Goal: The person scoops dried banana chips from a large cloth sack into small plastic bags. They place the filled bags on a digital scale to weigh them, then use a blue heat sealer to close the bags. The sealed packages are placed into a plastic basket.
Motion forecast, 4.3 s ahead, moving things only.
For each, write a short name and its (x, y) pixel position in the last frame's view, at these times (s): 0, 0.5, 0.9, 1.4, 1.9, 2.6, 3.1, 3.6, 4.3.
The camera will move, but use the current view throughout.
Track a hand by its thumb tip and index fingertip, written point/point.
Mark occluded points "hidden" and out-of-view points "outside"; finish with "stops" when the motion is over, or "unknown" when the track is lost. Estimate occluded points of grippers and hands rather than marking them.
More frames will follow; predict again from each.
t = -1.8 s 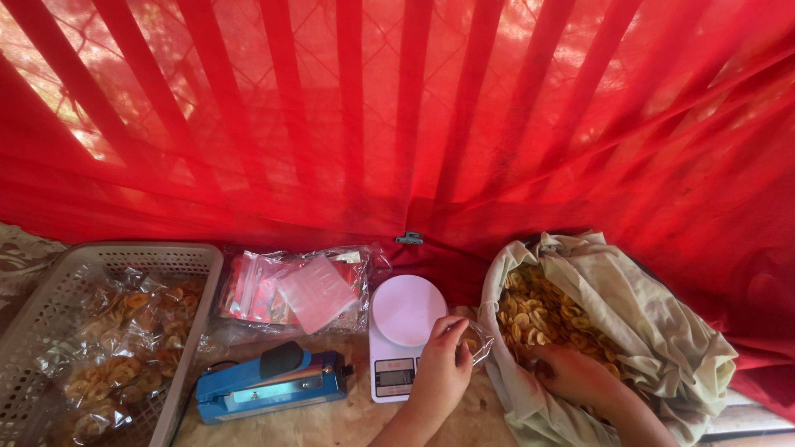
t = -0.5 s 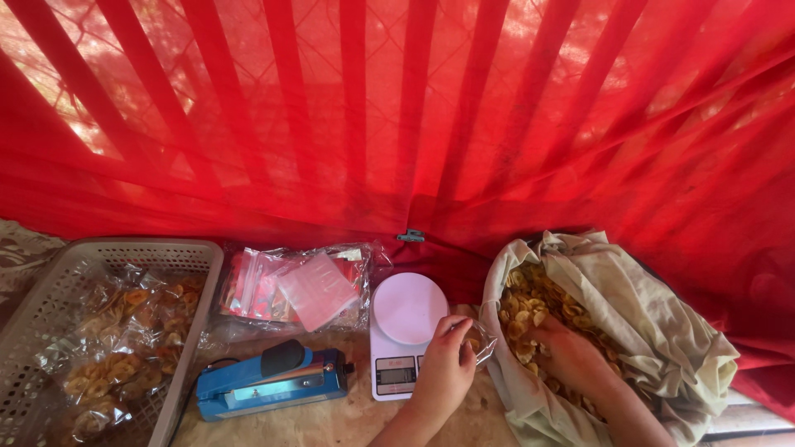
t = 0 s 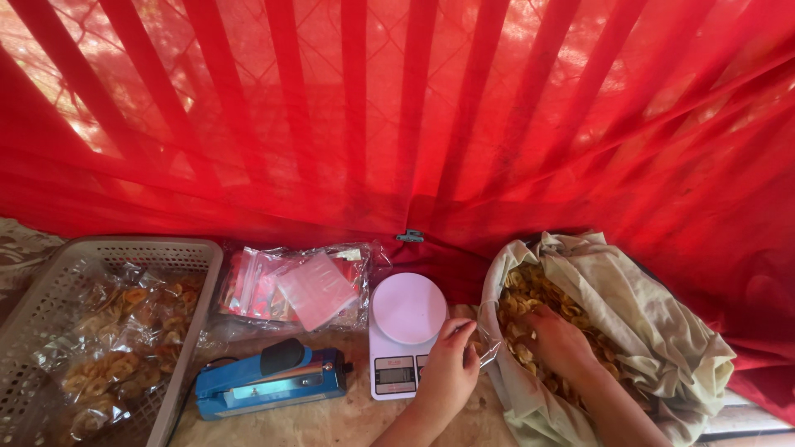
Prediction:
right hand: (524, 339)/(521, 320) (520, 326)/(512, 310) (525, 332)/(531, 323) (526, 342)/(527, 329) (506, 330)/(503, 305) (543, 318)/(536, 306) (551, 320)/(544, 317) stops

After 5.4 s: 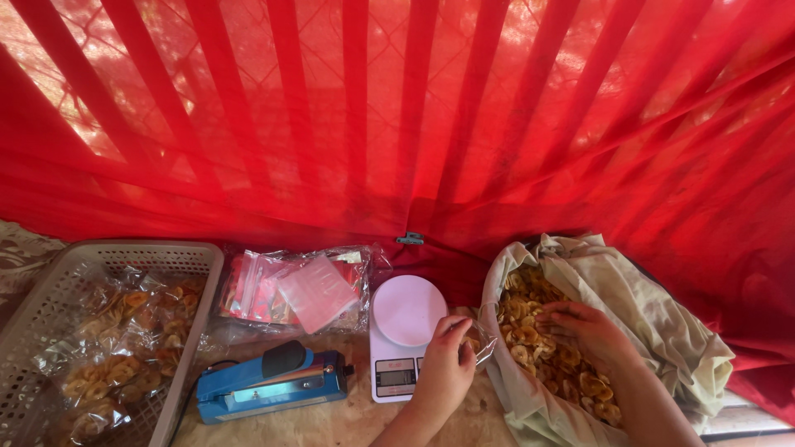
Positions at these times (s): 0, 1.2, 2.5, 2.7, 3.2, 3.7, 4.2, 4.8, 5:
small clear plastic bag: (479, 340) (465, 310) (461, 311) (462, 313) (468, 318) (469, 318) (480, 327) (468, 321) (468, 320)
left hand: (470, 345)/(470, 322) (449, 319)/(462, 306) (450, 319)/(453, 294) (450, 320)/(453, 294) (456, 324)/(460, 299) (457, 323)/(461, 299) (471, 335)/(477, 309) (454, 326)/(458, 300) (456, 325)/(459, 300)
right hand: (558, 313)/(545, 309) (488, 322)/(482, 311) (537, 336)/(529, 324) (526, 334)/(522, 328) (516, 344)/(508, 314) (524, 339)/(512, 325) (514, 317)/(506, 307) (542, 357)/(532, 341) (555, 344)/(541, 328)

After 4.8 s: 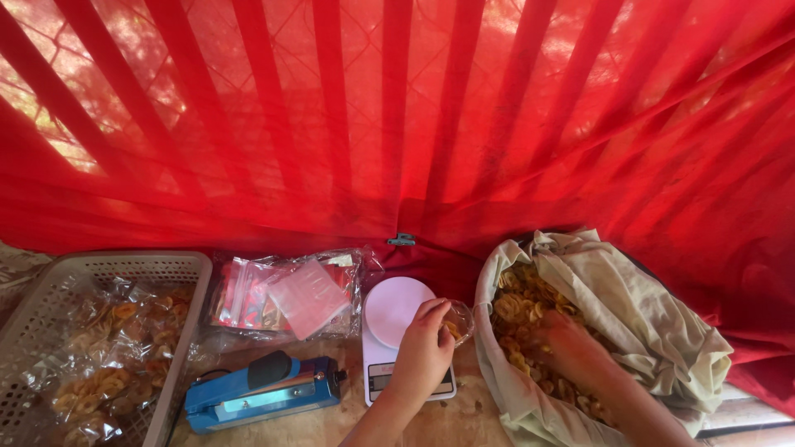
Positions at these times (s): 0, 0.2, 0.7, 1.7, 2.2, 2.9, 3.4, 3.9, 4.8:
small clear plastic bag: (458, 323) (458, 322) (463, 327) (474, 332) (460, 325) (462, 322) (454, 320) (449, 315) (433, 301)
left hand: (445, 329)/(448, 303) (447, 328)/(449, 302) (451, 336)/(454, 309) (461, 344)/(467, 317) (448, 328)/(450, 302) (453, 326)/(458, 301) (443, 318)/(450, 298) (425, 317)/(440, 303) (423, 311)/(427, 282)
right hand: (535, 355)/(525, 338) (548, 340)/(534, 325) (519, 331)/(521, 324) (514, 327)/(521, 323) (525, 346)/(517, 333) (495, 307)/(485, 302) (459, 305)/(451, 294) (461, 316)/(458, 314) (554, 349)/(540, 335)

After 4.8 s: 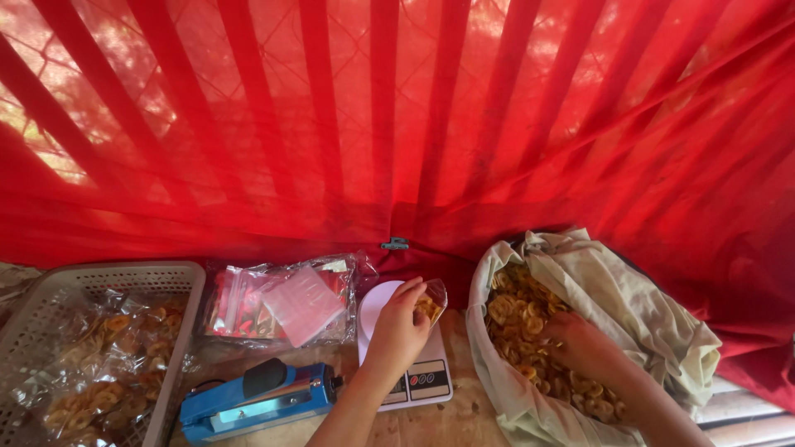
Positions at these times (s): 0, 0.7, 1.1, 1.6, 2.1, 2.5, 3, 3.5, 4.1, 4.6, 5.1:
small clear plastic bag: (430, 304) (466, 332) (459, 326) (471, 335) (458, 332) (452, 340) (412, 324) (393, 312) stops
left hand: (420, 314)/(424, 285) (457, 343)/(461, 316) (448, 339)/(450, 310) (464, 350)/(468, 322) (450, 342)/(451, 312) (440, 337)/(448, 313) (391, 317)/(400, 305) (369, 327)/(379, 311) (372, 336)/(380, 330) (383, 350)/(393, 337) (382, 344)/(392, 331)
right hand: (549, 352)/(535, 338) (497, 320)/(491, 308) (523, 354)/(521, 332) (500, 325)/(502, 310) (514, 335)/(520, 333) (471, 338)/(449, 324) (443, 321)/(435, 316) (452, 338)/(438, 329) (549, 304)/(547, 290) (512, 336)/(504, 331) (516, 334)/(525, 330)

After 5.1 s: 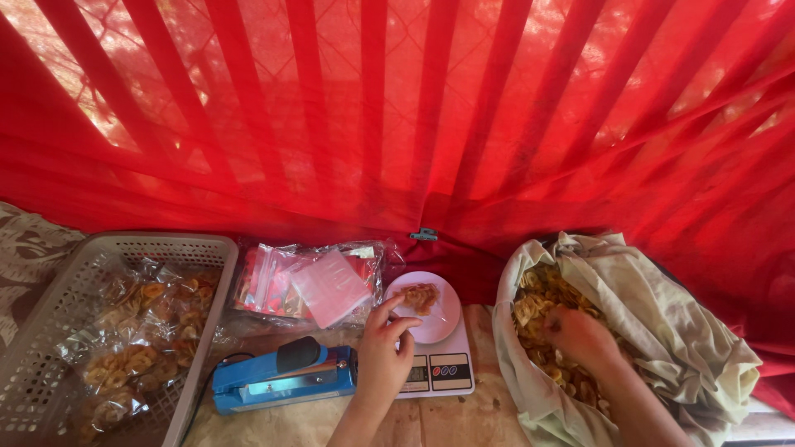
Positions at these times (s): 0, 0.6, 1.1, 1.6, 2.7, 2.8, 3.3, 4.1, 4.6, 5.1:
small clear plastic bag: (421, 303) (421, 303) (421, 303) (421, 303) (421, 299) (426, 305) (452, 347) (471, 299) (466, 302) (458, 325)
left hand: (406, 334)/(417, 321) (400, 332)/(411, 319) (394, 334)/(403, 320) (390, 333)/(401, 321) (401, 320)/(400, 301) (400, 319)/(400, 305) (433, 342)/(426, 332) (436, 311)/(440, 308) (432, 316)/(438, 315) (431, 315)/(433, 303)
right hand: (540, 333)/(550, 329) (538, 342)/(536, 332) (444, 351)/(444, 344) (553, 310)/(546, 285) (455, 326)/(449, 310) (455, 317)/(458, 307) (475, 338)/(475, 330) (500, 282)/(485, 283) (498, 285)/(486, 284) (470, 301)/(454, 300)

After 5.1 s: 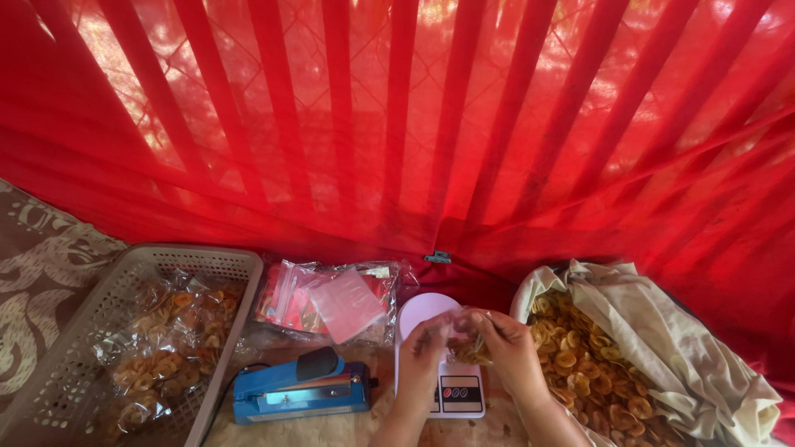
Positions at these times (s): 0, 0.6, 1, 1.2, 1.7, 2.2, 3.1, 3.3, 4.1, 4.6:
small clear plastic bag: (468, 339) (461, 335) (464, 352) (467, 365) (459, 354) (479, 358) (466, 337) (467, 346) (465, 359) (467, 365)
left hand: (442, 328)/(445, 317) (447, 314)/(456, 313) (458, 326)/(466, 330) (460, 330)/(466, 334) (448, 325)/(454, 327) (470, 347)/(472, 340) (451, 328)/(456, 326) (449, 329)/(458, 332) stops
right hand: (480, 316)/(465, 315) (481, 331)/(479, 310) (482, 352)/(483, 345) (482, 367)/(499, 360) (494, 362)/(484, 357) (501, 352)/(497, 349) (510, 341)/(492, 314) (502, 335)/(492, 319) (485, 359)/(486, 350) (495, 373)/(502, 362)

